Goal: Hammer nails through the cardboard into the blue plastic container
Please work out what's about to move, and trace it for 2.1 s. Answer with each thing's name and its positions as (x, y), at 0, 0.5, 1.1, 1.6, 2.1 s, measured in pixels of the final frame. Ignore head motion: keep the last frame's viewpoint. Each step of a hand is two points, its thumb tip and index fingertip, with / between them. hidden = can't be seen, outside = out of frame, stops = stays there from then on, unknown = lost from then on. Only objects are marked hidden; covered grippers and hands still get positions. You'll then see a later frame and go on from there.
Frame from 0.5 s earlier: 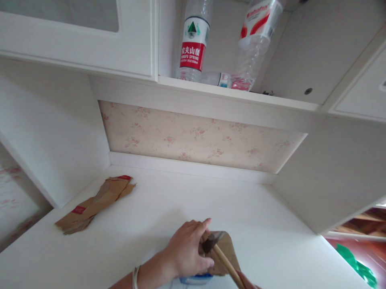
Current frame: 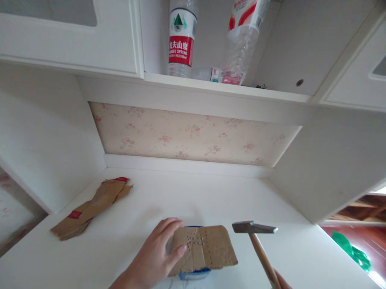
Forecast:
wooden-handled hammer: hidden hidden (242, 248) (242, 240) (242, 240)
left hand: (180, 245)/(184, 225) (161, 259)/(164, 246) (157, 263)/(182, 252) (167, 252)/(171, 233) (166, 252)/(170, 237)

